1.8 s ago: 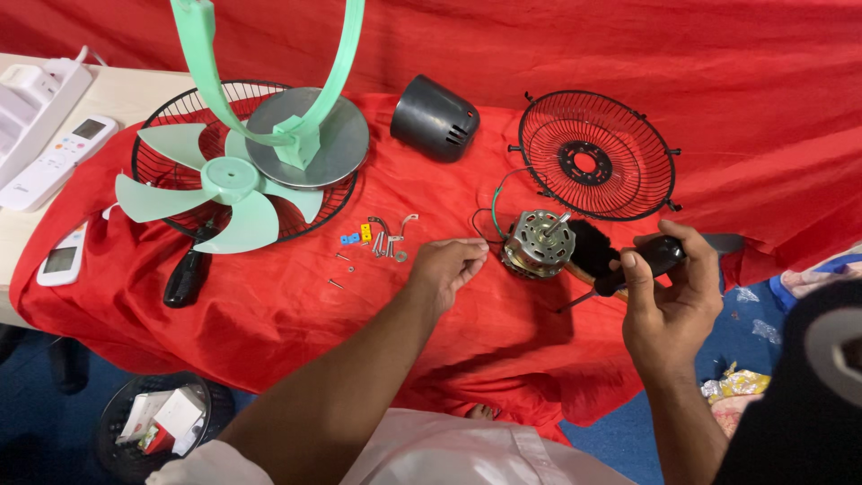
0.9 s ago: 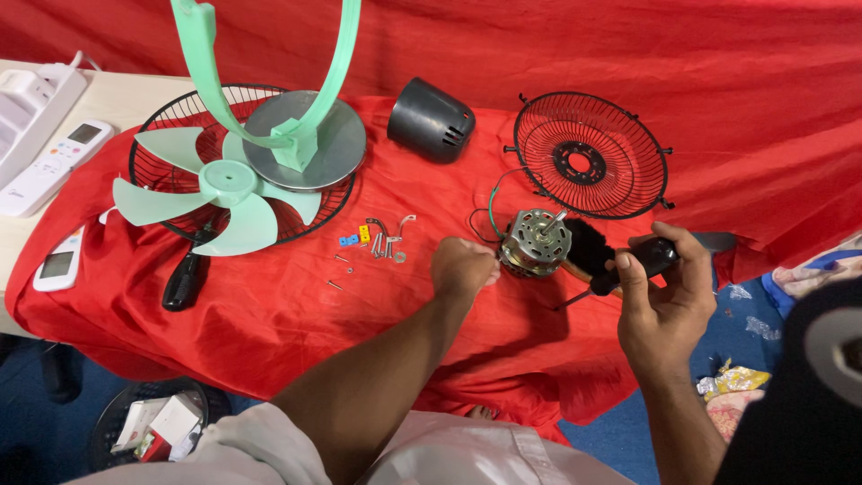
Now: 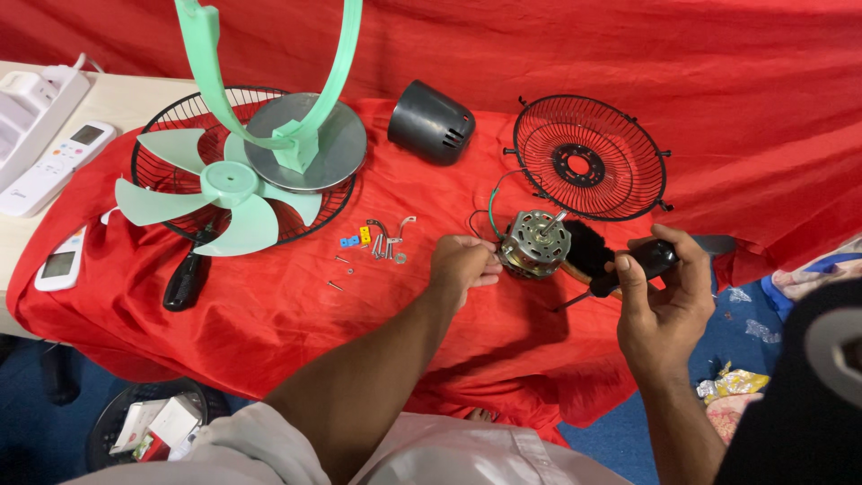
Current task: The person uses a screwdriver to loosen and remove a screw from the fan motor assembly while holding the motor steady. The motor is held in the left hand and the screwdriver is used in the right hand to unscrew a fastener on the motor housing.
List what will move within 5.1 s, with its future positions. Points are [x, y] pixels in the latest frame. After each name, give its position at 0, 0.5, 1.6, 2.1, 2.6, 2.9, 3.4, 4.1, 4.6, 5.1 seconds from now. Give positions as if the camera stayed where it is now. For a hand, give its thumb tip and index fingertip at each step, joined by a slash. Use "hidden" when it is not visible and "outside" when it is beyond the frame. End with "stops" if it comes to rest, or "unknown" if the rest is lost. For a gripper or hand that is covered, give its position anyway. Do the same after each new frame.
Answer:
black-handled screwdriver: [618, 276] [618, 275] [616, 273] [619, 220] [596, 211] [586, 214] [575, 206] [538, 212] [571, 197] [563, 204]
left hand: [488, 253]/[493, 250] [519, 222]/[499, 245] [526, 237]/[497, 256] stops
right hand: [622, 258]/[655, 230] [622, 257]/[657, 230] [613, 260]/[653, 226] [621, 207]/[671, 174] [597, 202]/[645, 166] [581, 207]/[624, 162] [583, 199]/[632, 131] [546, 204]/[556, 153] [577, 190]/[616, 129] [561, 200]/[594, 139]

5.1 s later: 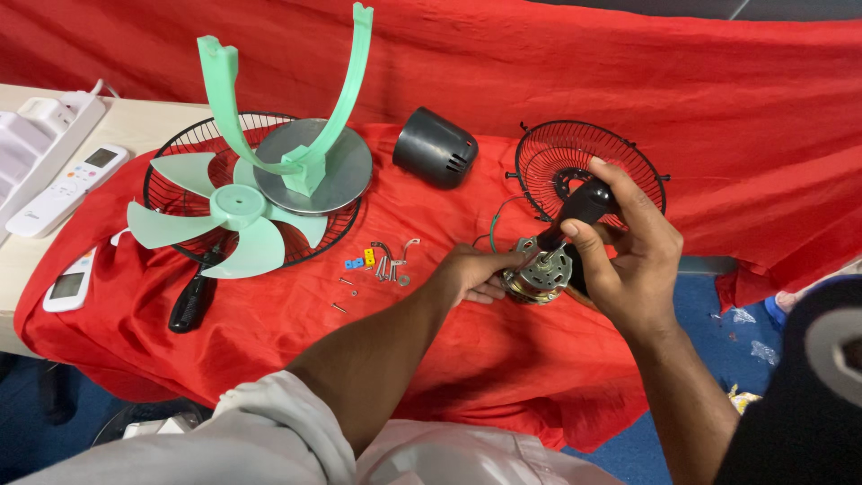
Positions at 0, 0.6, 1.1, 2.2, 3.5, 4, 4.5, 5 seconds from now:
black-handled screwdriver: [567, 222] [574, 217] [577, 217] [560, 218] [587, 224] [570, 224] [561, 222] [563, 222]
right hand: [565, 218]/[595, 162] [584, 222]/[603, 156] [576, 216]/[615, 158] [560, 220]/[588, 157] [583, 217]/[626, 170] [551, 216]/[587, 163] [540, 211]/[572, 162] [545, 208]/[575, 159]

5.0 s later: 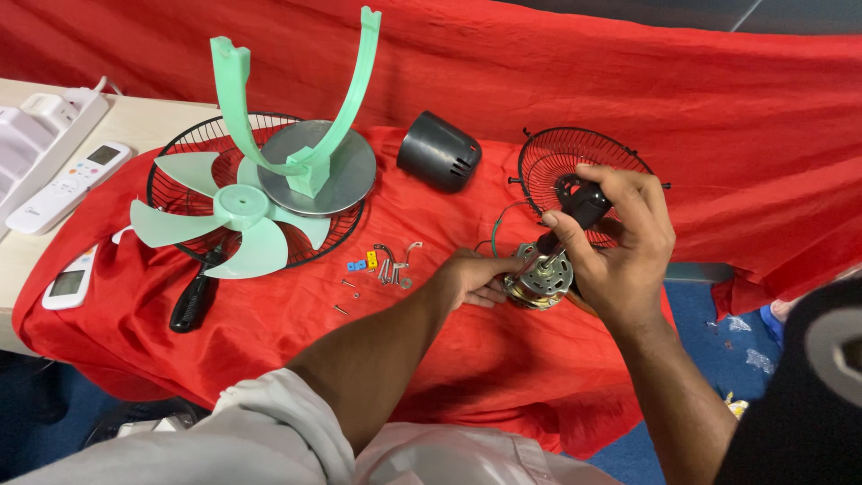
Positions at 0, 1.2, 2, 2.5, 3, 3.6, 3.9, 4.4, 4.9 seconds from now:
right hand: [549, 212]/[579, 165] [581, 197]/[596, 151] [566, 205]/[583, 166] [558, 211]/[583, 169] [568, 214]/[588, 165] [566, 210]/[588, 175] [579, 209]/[591, 152] [589, 212]/[593, 162] [581, 214]/[590, 162]

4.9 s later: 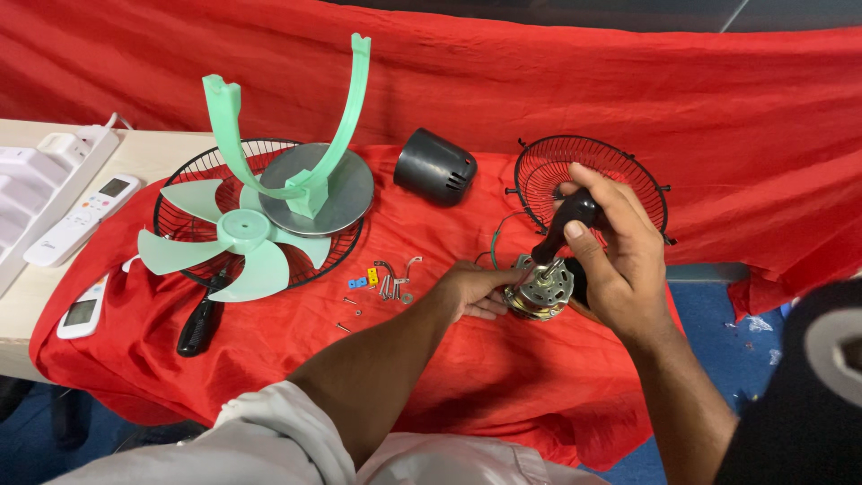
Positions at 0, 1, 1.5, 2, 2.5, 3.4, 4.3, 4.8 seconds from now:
right hand: [570, 226]/[577, 175] [557, 222]/[573, 193] [569, 220]/[564, 179] [545, 227]/[561, 192] [538, 234]/[550, 183] [544, 231]/[573, 196] [569, 223]/[577, 164] [548, 227]/[567, 193]

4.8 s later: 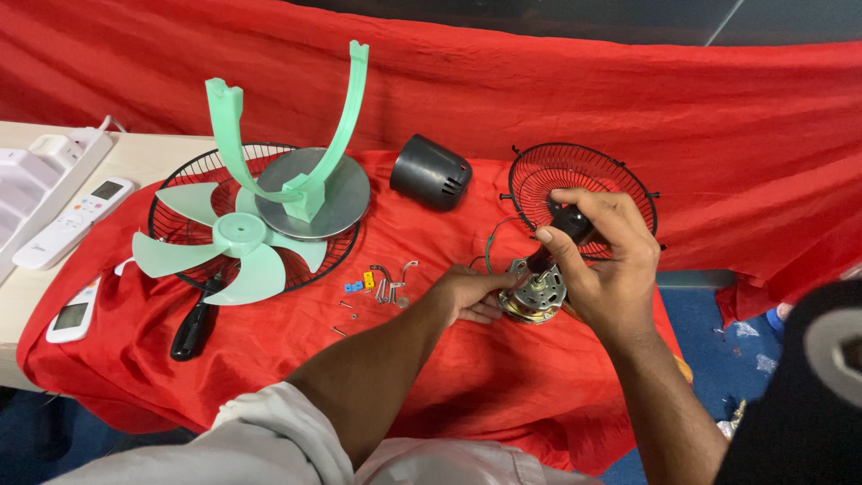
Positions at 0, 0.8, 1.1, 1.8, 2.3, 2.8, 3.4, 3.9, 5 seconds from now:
right hand: [540, 230]/[559, 196] [538, 236]/[560, 198] [573, 220]/[579, 173] [563, 226]/[573, 179] [556, 231]/[567, 178] [556, 228]/[568, 182] [542, 234]/[559, 191] [546, 234]/[566, 199] [561, 235]/[571, 195]

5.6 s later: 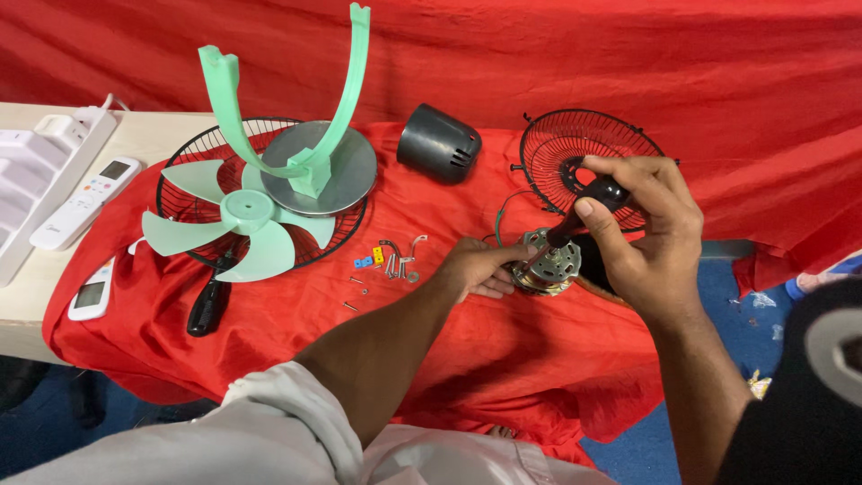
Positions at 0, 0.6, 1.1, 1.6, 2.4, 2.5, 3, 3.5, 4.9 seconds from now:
black-handled screwdriver: [578, 216] [576, 212] [587, 211] [586, 212] [600, 216] [604, 219] [628, 222] [631, 237] [628, 244]
left hand: [529, 250]/[511, 269] [528, 250]/[509, 270] [527, 246]/[508, 266] [527, 247]/[508, 264] [526, 250]/[507, 267] [528, 252]/[510, 268] [550, 261]/[530, 275] [556, 260]/[531, 275] [555, 268]/[533, 278]
right hand: [580, 205]/[591, 163] [575, 199]/[586, 153] [593, 207]/[601, 154] [598, 207]/[599, 152] [606, 210]/[615, 164] [601, 213]/[616, 173] [644, 215]/[650, 158] [635, 223]/[653, 178] [631, 223]/[664, 183]

